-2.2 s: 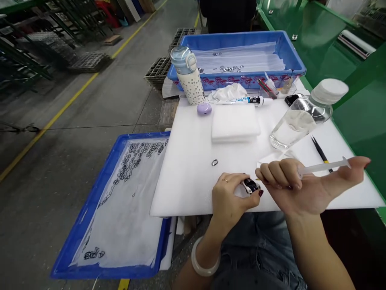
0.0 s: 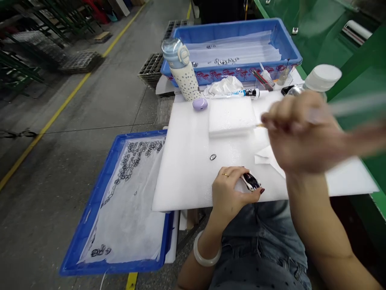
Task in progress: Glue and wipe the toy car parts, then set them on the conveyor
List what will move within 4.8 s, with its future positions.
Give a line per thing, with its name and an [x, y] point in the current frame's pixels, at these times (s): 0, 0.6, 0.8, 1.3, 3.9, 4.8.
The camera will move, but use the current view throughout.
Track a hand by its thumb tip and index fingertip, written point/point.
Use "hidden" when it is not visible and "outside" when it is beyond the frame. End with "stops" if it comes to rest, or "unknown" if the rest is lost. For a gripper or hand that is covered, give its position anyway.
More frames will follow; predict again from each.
clear glue syringe: [270, 137] [244, 105] stops
white wiping tissue: [268, 159] [284, 163] [284, 163] [347, 143] [299, 182] [276, 178]
left hand: [258, 188]/[250, 173] [213, 155]/[215, 150] [212, 155]/[215, 154] [209, 173]/[212, 172] [238, 183]/[240, 179] [249, 193]/[247, 186]

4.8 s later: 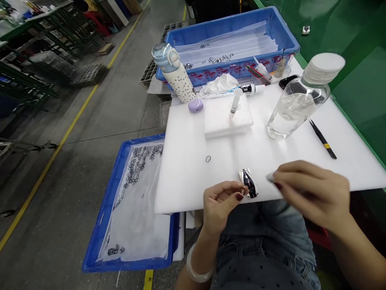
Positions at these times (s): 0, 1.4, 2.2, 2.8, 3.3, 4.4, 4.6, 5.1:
white wiping tissue: [273, 177] [254, 203] [257, 191] [296, 186] [279, 182] [272, 185] [269, 186] [270, 187]
left hand: [244, 194]/[242, 187] [256, 209]/[258, 209] [245, 193]/[248, 188] [245, 194]/[248, 187] [252, 192]/[252, 184] [247, 190]/[249, 176] [245, 189]/[250, 174] [248, 196]/[252, 171]
right hand: [275, 183]/[269, 184] [262, 205]/[254, 208] [256, 197]/[248, 193] [286, 180]/[290, 176] [269, 181]/[271, 183] [262, 184]/[262, 185] stops

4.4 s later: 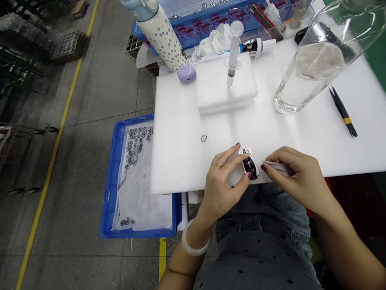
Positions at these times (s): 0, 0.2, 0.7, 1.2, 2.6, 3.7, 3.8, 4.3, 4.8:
black and white toy car: [249, 164] [248, 165] [249, 166] [251, 159] [259, 156] [255, 155] [254, 156] [255, 158] outside
white wiping tissue: [276, 167] [273, 168] [273, 169] [278, 160] [286, 158] [326, 124] stops
left hand: [247, 172]/[251, 156] [245, 170]/[252, 155] [249, 177]/[255, 151] [254, 164]/[249, 151] [250, 159]/[253, 149] [249, 158]/[252, 150] [249, 158]/[252, 150] [242, 163]/[246, 147] [245, 164]/[250, 156]
right hand: [265, 165]/[265, 166] [264, 166]/[262, 168] [264, 166]/[262, 168] [267, 158]/[268, 158] [274, 161]/[278, 152] [261, 161]/[262, 154] [262, 161]/[261, 157] [257, 165]/[245, 144] outside

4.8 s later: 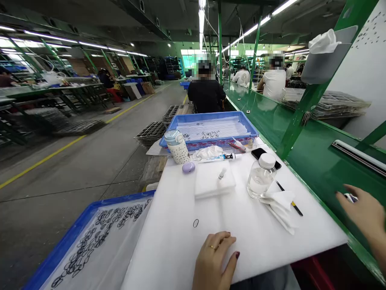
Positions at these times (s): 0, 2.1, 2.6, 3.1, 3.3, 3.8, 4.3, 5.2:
clear glue syringe: [222, 174] [222, 174] [222, 174] [222, 174] [222, 174] [222, 174] [222, 174] [281, 226]
black and white toy car: [350, 197] outside outside outside outside outside hidden hidden
black and white toy car: hidden [304, 154] [304, 154] [307, 156] [306, 156] [308, 163] [235, 256] [244, 241]
right hand: [336, 187]/[337, 184] [264, 161]/[268, 157] [258, 169]/[269, 156] [295, 159]/[300, 155] [295, 162]/[300, 159] [307, 169]/[311, 163] [228, 197]/[226, 183] [292, 216]/[274, 247]

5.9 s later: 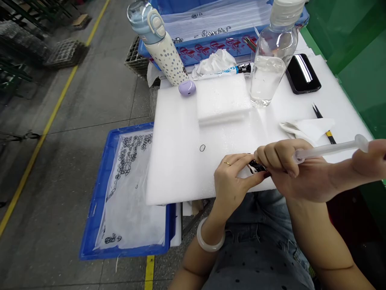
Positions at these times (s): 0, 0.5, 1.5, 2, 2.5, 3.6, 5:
clear glue syringe: [311, 153] [313, 158] [318, 159] [376, 146] [235, 83] stops
white wiping tissue: [306, 129] [306, 129] [306, 129] [299, 128] [293, 127] [334, 167] [274, 177]
left hand: [268, 171]/[260, 162] [268, 172]/[260, 162] [268, 170]/[259, 160] [271, 177]/[259, 161] [257, 175]/[260, 161] [205, 151]/[209, 154] [247, 181]/[246, 176]

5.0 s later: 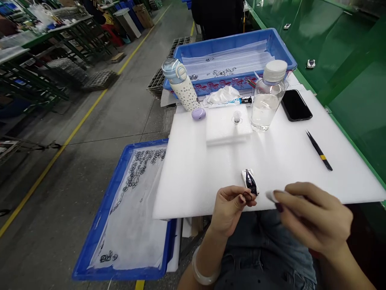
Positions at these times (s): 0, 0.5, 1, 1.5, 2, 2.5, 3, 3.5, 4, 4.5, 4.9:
white wiping tissue: [271, 196] [280, 186] [264, 184] [263, 182] [272, 186] [269, 184] [271, 186] [265, 190] [290, 164] [287, 167] [279, 169]
left hand: [246, 198]/[246, 194] [251, 189]/[254, 185] [247, 188]/[249, 177] [248, 187]/[249, 177] [254, 194]/[255, 173] [249, 186]/[252, 174] [250, 190]/[257, 175] [250, 190]/[254, 179] stops
right hand: [279, 200]/[270, 196] [271, 185]/[268, 183] [260, 184]/[257, 182] [254, 182]/[257, 183] [265, 184]/[261, 183] [261, 184]/[259, 182] [265, 185]/[261, 182] [262, 194]/[256, 187] [285, 171]/[287, 162] [291, 167]/[305, 164] [262, 187]/[258, 182]

